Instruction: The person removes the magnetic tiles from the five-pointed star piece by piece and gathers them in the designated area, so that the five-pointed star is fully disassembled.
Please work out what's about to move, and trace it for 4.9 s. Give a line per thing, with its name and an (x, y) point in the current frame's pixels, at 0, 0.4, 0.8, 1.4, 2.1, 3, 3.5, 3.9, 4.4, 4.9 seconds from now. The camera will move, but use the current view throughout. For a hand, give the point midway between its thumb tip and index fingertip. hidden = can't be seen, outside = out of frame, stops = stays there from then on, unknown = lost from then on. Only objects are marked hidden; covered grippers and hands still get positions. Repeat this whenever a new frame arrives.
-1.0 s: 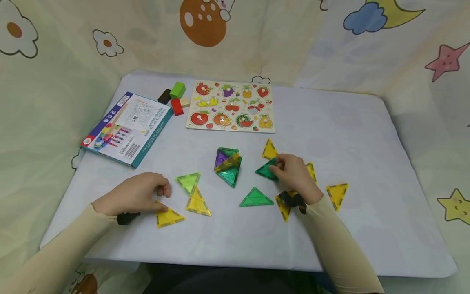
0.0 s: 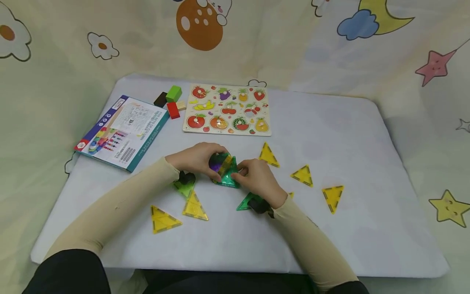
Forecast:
dark green triangle tile: hidden hidden hidden hidden (265, 173) (288, 169) stops
green triangle tile: (233, 164) (235, 160) (243, 155) (239, 149) (243, 148) stops
dark green triangle tile: (229, 179) (229, 179) (229, 179) (229, 179) (226, 172) (256, 172) (270, 169) (282, 167) stops
yellow triangle tile: (225, 164) (225, 164) (225, 164) (225, 164) (225, 164) (225, 164) (225, 164) (223, 161) (230, 164) (246, 166)
purple triangle tile: (216, 167) (216, 167) (216, 167) (216, 167) (216, 167) (216, 167) (216, 167) (211, 178) stops
green triangle tile: (219, 158) (219, 158) (219, 158) (219, 158) (219, 158) (219, 158) (219, 158) (213, 158) (212, 160) (211, 170)
right hand: (235, 174) (238, 170) (249, 163) (238, 160) (223, 172) (255, 173) (235, 169) (222, 173) (228, 173) (248, 172)

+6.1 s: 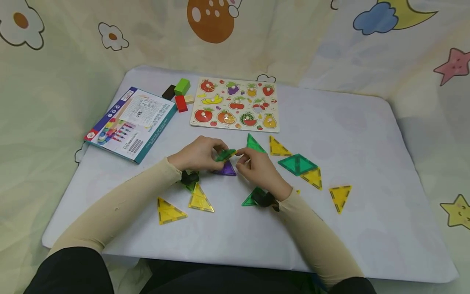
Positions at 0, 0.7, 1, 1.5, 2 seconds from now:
purple triangle tile: (227, 170) (228, 172) (232, 181) stops
green triangle tile: (225, 155) (222, 151) (216, 145) (224, 152) (210, 145)
yellow triangle tile: (230, 154) (222, 155) (217, 149) (224, 156) (235, 155)
left hand: (227, 159) (222, 150) (216, 144) (224, 155) (212, 146)
right hand: (238, 160) (232, 165) (234, 174) (234, 155) (242, 153)

